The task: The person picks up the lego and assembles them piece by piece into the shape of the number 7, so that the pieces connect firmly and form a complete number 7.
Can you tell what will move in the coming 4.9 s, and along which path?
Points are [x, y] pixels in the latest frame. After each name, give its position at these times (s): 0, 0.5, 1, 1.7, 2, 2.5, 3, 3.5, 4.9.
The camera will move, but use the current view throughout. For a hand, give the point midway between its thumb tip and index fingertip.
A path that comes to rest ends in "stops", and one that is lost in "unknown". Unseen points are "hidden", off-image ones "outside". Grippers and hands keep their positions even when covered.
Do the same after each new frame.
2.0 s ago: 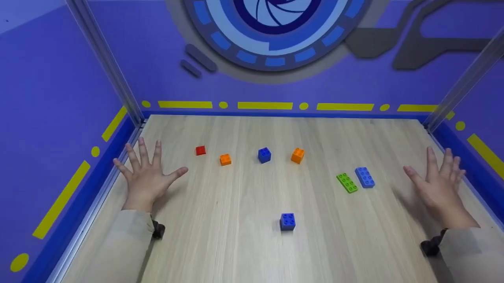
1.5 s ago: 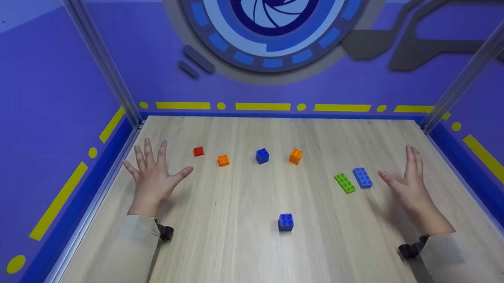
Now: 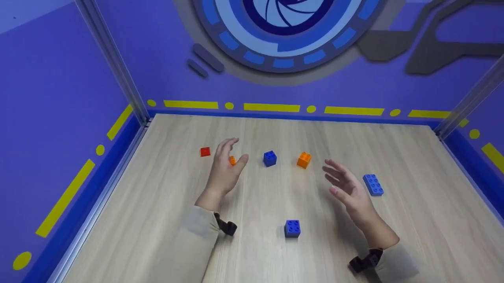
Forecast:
dark blue square brick: [270, 159] [270, 159] [270, 159] [269, 158] [267, 157] [267, 159] [276, 170] [287, 188] [295, 207]
left hand: [246, 150] [265, 152] [271, 155] [270, 160] [269, 159] [267, 161] [275, 172] [287, 190] [296, 209]
right hand: [331, 177] [315, 194] [298, 217] [296, 227] [296, 230] [296, 231] [294, 227] [295, 222] [296, 216]

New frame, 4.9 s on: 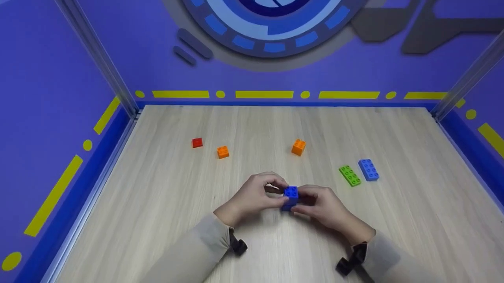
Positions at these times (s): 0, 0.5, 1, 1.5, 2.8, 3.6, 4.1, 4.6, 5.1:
left hand: [291, 198] [291, 201] [292, 201] [291, 201] [292, 151] [301, 151] [302, 152] [299, 153] [296, 155]

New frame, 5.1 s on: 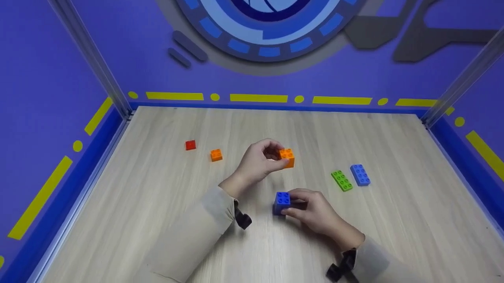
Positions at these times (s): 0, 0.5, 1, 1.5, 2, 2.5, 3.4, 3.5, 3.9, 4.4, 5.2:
tall orange square brick: [287, 158] [286, 172] [284, 184] [284, 192] [285, 195] stops
left hand: [289, 159] [288, 173] [287, 185] [286, 194] [286, 197] stops
right hand: [284, 207] [284, 207] [283, 206] [284, 207] [284, 207] [283, 208] [311, 183] [323, 178] [353, 174] [352, 183] [348, 189]

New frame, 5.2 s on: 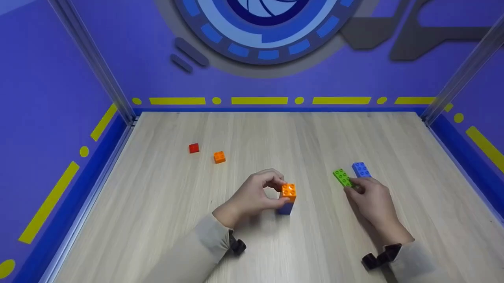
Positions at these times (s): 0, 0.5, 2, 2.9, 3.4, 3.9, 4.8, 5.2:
lime green 2x4 plate: [343, 178] [341, 177] [303, 163] [285, 184] [284, 187] stops
right hand: [350, 187] [350, 185] [315, 174] [297, 191] stops

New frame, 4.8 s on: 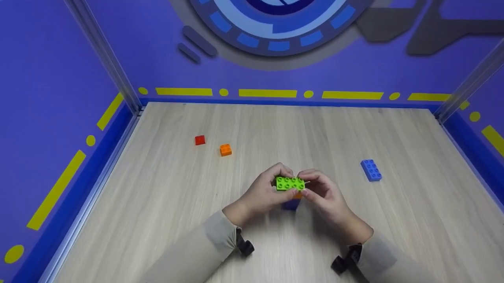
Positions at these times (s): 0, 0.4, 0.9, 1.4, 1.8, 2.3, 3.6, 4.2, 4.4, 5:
small red square plate: [200, 140] [200, 140] [200, 140] [200, 140] [200, 140] [202, 142] [248, 152] [251, 165] [257, 170] [268, 184]
left hand: [297, 188] [296, 189] [285, 174] [212, 141] [201, 145] [203, 146] [251, 156] [256, 170] [261, 176] [271, 189]

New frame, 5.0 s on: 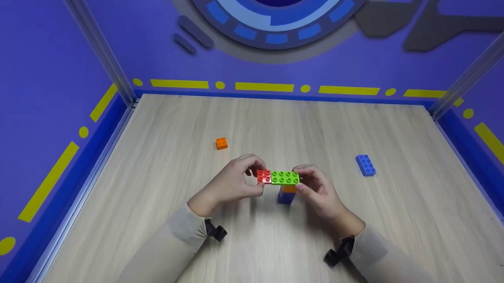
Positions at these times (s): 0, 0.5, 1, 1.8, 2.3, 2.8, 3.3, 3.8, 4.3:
light blue 2x4 brick: [365, 165] [365, 165] [365, 165] [365, 165] [365, 165] [365, 165] [365, 164] [360, 165] [344, 158]
left hand: [266, 183] [271, 181] [274, 181] stops
right hand: [298, 182] [298, 182] [297, 181] [299, 181] [321, 162] [372, 157] [367, 167] [366, 169] [353, 161]

